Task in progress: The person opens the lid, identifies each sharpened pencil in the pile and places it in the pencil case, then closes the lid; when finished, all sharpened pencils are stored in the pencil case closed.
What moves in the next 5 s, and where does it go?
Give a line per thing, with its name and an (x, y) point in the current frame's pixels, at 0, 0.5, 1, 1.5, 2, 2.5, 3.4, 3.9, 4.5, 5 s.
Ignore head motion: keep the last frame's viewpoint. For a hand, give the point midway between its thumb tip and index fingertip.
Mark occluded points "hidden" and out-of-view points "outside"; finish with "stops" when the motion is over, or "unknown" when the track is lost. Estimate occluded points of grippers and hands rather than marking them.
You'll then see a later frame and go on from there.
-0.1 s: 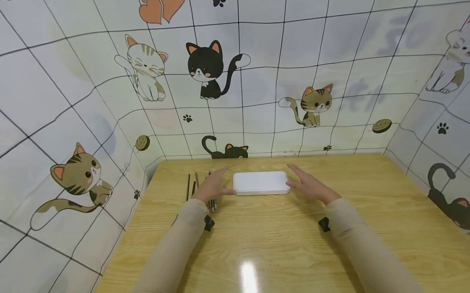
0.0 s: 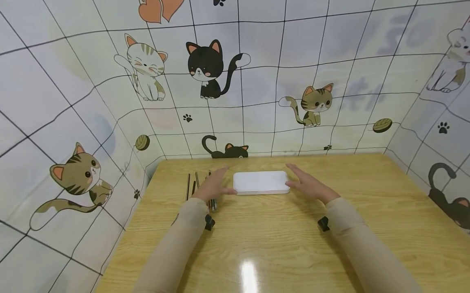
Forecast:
right hand: (289, 172) (286, 176) (284, 179) (283, 182) (283, 182) (282, 181) (281, 182) (278, 183) stops

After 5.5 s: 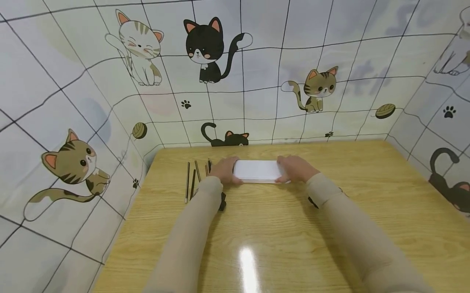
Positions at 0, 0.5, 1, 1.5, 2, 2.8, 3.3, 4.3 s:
right hand: (280, 173) (280, 172) (281, 173) (281, 172) (274, 171) (272, 170) (272, 170) (264, 171)

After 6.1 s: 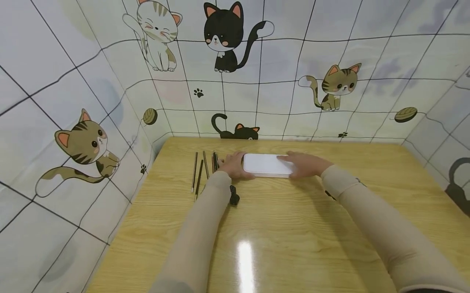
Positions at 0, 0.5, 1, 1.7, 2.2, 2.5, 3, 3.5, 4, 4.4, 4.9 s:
right hand: (285, 167) (287, 170) (288, 166) (290, 167) (295, 166) (297, 164) (299, 159) (302, 152) (302, 144) (300, 142) (300, 139)

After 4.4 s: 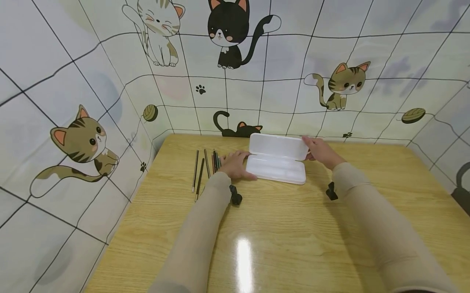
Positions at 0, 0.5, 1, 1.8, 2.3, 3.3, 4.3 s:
left hand: (257, 165) (257, 165) (257, 165) (258, 166) (257, 165) (248, 158) (229, 161)

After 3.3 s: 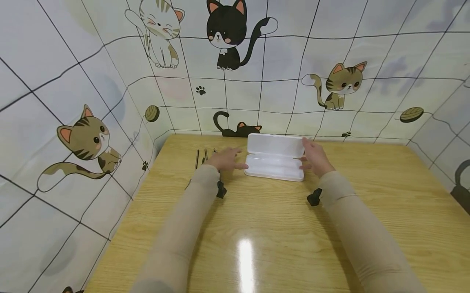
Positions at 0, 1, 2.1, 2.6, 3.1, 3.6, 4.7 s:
teal pencil: hidden (221, 173) (228, 174) (237, 173) (231, 172) (228, 173) (224, 171)
left hand: (247, 158) (228, 160) (230, 166) (239, 171) (235, 167) (232, 171) (228, 164)

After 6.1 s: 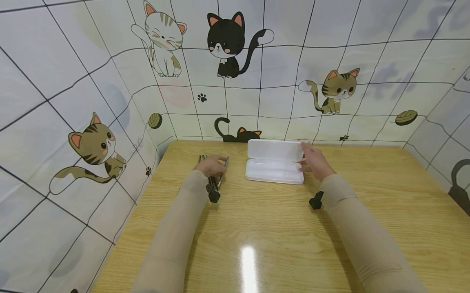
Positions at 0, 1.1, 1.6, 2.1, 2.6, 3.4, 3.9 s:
teal pencil: (223, 172) (230, 162) (233, 156) (235, 151) (239, 150) (250, 149) (256, 151)
left hand: (229, 165) (236, 158) (239, 155) (240, 151) (244, 147) (254, 148) (262, 148)

